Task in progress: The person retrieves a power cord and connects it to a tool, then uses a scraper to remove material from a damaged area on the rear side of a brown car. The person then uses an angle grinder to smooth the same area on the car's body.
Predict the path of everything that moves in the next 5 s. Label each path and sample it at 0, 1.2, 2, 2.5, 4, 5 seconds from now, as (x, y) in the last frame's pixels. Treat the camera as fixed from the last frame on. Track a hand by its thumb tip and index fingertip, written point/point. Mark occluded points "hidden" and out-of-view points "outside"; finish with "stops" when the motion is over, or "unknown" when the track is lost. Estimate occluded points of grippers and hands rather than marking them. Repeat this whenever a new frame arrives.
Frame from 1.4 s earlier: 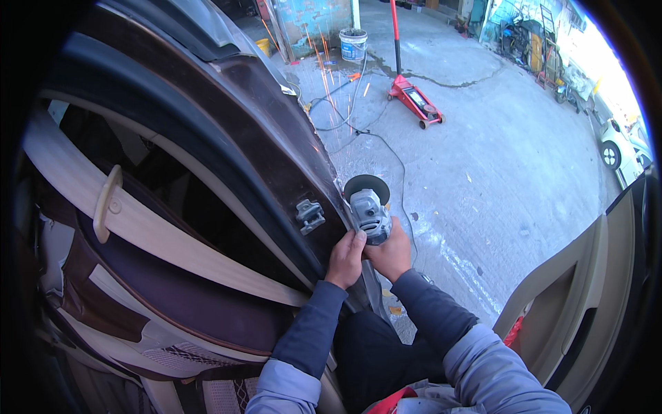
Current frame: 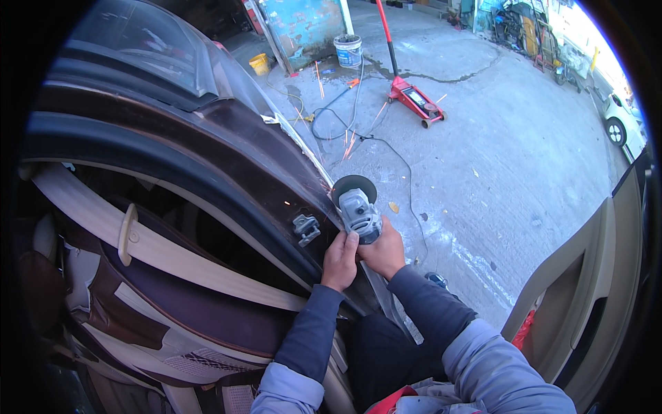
gray angle grinder: (358, 211) (356, 204) (358, 206) (356, 203) stops
left hand: (351, 234)/(361, 232) (349, 229)/(359, 231) (351, 229)/(360, 227) (349, 226)/(360, 227) (344, 219)/(355, 220) (348, 223)/(357, 221)
right hand: (355, 241)/(373, 224) (352, 234)/(371, 220) (354, 234)/(374, 221) (352, 231)/(371, 217) stops

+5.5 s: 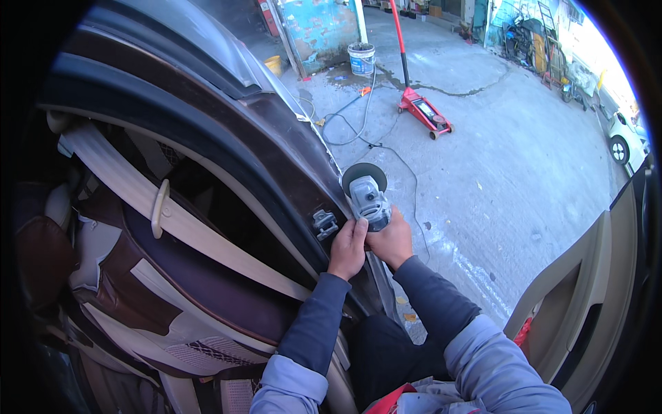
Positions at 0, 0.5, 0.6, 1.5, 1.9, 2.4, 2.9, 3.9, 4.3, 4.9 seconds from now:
left hand: (361, 221)/(369, 222) (360, 220)/(368, 221) (361, 221)/(369, 222) (363, 223)/(372, 223) (362, 223)/(372, 225) (361, 221)/(371, 221) (359, 217)/(368, 216) (359, 211)/(364, 212) stops

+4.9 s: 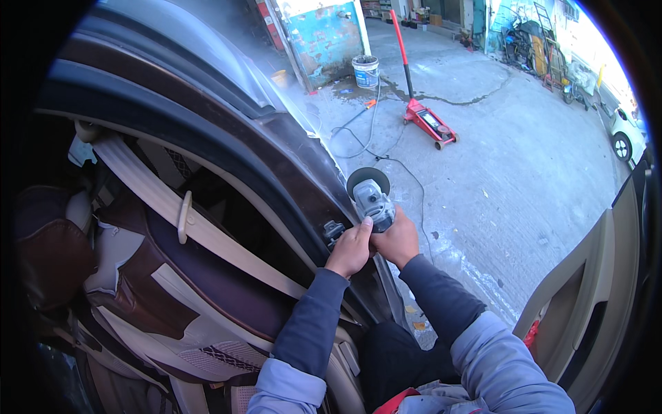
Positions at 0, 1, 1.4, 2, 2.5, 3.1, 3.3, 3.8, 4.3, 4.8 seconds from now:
gray angle grinder: (372, 201) (369, 194) (367, 191) (366, 188) (364, 185) (366, 188) stops
left hand: (367, 219)/(375, 229) (364, 214)/(378, 223) (362, 213)/(375, 217) stops
right hand: (369, 227)/(387, 216) (367, 222)/(387, 210) stops

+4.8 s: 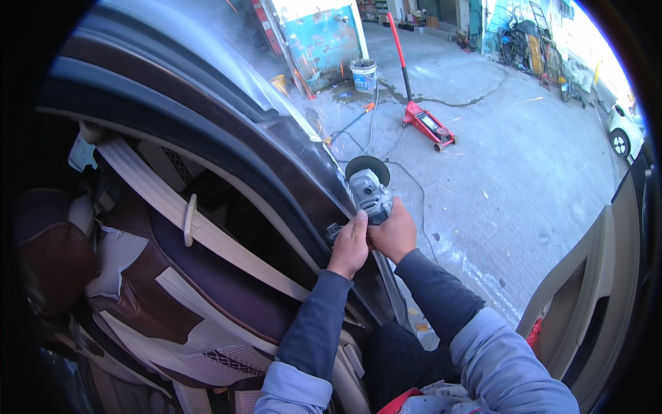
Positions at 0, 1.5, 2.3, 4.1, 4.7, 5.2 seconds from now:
left hand: (360, 213)/(375, 216) (365, 218)/(374, 220) (381, 226)/(363, 235) (373, 221)/(363, 228) stops

